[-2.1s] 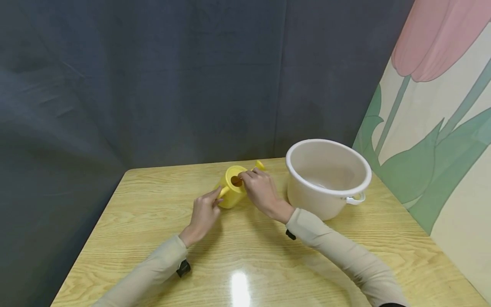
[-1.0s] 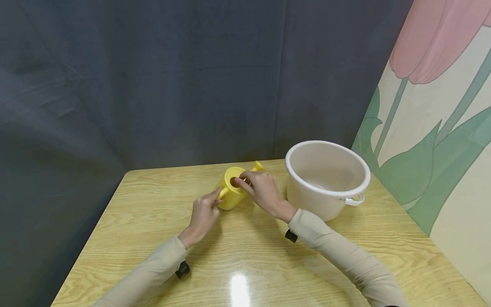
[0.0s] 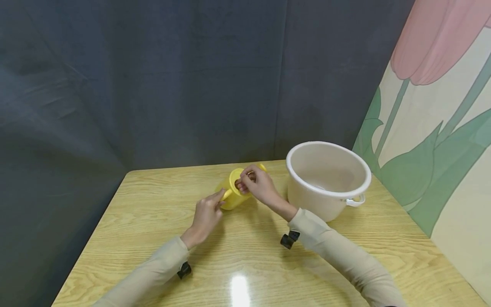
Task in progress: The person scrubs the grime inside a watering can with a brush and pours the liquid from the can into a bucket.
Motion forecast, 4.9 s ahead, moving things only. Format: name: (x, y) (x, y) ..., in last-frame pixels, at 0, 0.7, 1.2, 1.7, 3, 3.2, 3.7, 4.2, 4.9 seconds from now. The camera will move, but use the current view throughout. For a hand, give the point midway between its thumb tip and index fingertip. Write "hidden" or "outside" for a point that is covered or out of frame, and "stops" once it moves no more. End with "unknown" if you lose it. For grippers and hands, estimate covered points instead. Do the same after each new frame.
right hand: (246, 176) (255, 173) (248, 175) (251, 173) (249, 179) (252, 177) (255, 176) (255, 185) (258, 177)

